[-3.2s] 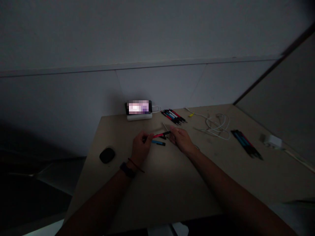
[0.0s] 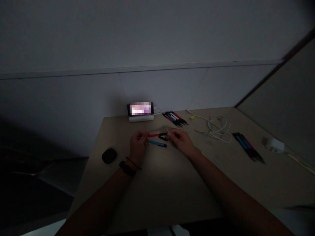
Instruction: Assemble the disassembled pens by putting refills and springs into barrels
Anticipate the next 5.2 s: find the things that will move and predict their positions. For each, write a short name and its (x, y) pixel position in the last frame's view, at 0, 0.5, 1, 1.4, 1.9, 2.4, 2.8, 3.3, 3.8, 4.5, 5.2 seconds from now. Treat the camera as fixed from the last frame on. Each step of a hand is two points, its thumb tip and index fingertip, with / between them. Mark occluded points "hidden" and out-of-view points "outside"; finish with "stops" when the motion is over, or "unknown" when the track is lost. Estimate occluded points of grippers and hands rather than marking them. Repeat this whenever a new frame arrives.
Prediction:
red pen barrel: (153, 135) (153, 137) (153, 136) (152, 135) (153, 135) (151, 134) (152, 134) (153, 135) (155, 135) (160, 136) (162, 137)
black pen grip and tip section: (164, 134) (164, 137) (164, 135) (163, 135) (164, 135) (162, 132) (162, 132) (164, 134) (166, 133) (169, 136) (172, 134)
left hand: (149, 130)/(146, 138) (148, 129)/(146, 138) (148, 130)/(146, 138) (148, 130)/(147, 137) (148, 129)/(147, 137) (146, 128)/(146, 135) (146, 128)/(146, 136) (148, 129)/(148, 137) (149, 130)/(150, 136) (157, 136)/(157, 135) (161, 140)/(160, 139)
right hand: (167, 133)/(167, 137) (168, 132)/(170, 144) (168, 132)/(169, 140) (168, 132)/(171, 142) (167, 132)/(169, 139) (168, 131)/(167, 133) (168, 136)/(164, 134) (172, 128)/(168, 139) (169, 130)/(170, 139) (169, 131)/(174, 142) (171, 129)/(176, 140)

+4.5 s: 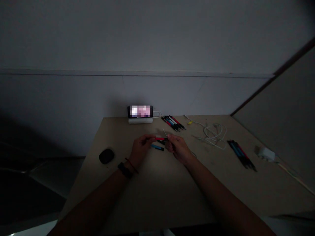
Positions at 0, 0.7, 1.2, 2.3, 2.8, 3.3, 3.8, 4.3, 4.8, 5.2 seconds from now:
red pen barrel: (157, 139) (160, 141) (161, 140) (161, 140) (161, 141) (160, 143) (164, 142) stops
black pen grip and tip section: (166, 140) (170, 138) (170, 139) (170, 139) (172, 139) (173, 140) (175, 137) stops
left hand: (155, 138)/(155, 138) (158, 143)/(158, 142) (158, 142)/(158, 142) (156, 140)/(153, 150) (156, 140)/(152, 151) (156, 140)/(151, 151) (161, 146)/(161, 148) (160, 147)/(161, 142) (160, 146)/(158, 150) (159, 144)/(156, 156)

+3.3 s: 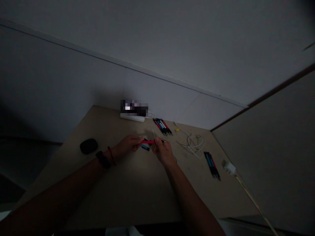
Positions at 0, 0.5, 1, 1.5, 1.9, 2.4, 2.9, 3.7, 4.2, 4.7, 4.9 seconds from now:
red pen barrel: (148, 142) (152, 143) (151, 142) (151, 142) (152, 144) (146, 139) (142, 138) stops
black pen grip and tip section: (160, 142) (163, 139) (162, 139) (163, 139) (164, 141) (157, 140) (151, 141) (152, 138) stops
left hand: (145, 138)/(138, 148) (149, 146)/(148, 148) (147, 146)/(149, 141) (148, 146)/(144, 149) (147, 143)/(142, 155) (141, 133)/(137, 146) (138, 129)/(135, 143) stops
right hand: (156, 139)/(157, 149) (159, 134)/(161, 149) (158, 134)/(160, 147) (157, 135)/(160, 147) (158, 137)/(159, 148) (153, 140)/(152, 143) (149, 140)/(149, 142) (152, 138)/(150, 136) (153, 136)/(151, 138) (151, 138)/(150, 138) (152, 136)/(148, 142)

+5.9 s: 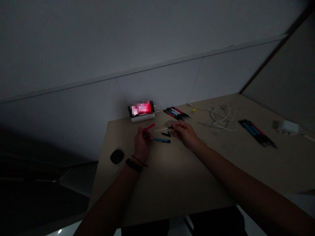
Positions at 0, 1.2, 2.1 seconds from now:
red pen barrel: (149, 127) (157, 135) (154, 132)
black pen grip and tip section: (171, 127) (176, 124) (173, 128)
left hand: (141, 125)/(149, 133) (149, 128)/(154, 143) (145, 127)/(152, 141)
right hand: (172, 126)/(173, 126) (178, 122)/(178, 123) (173, 130)/(169, 126)

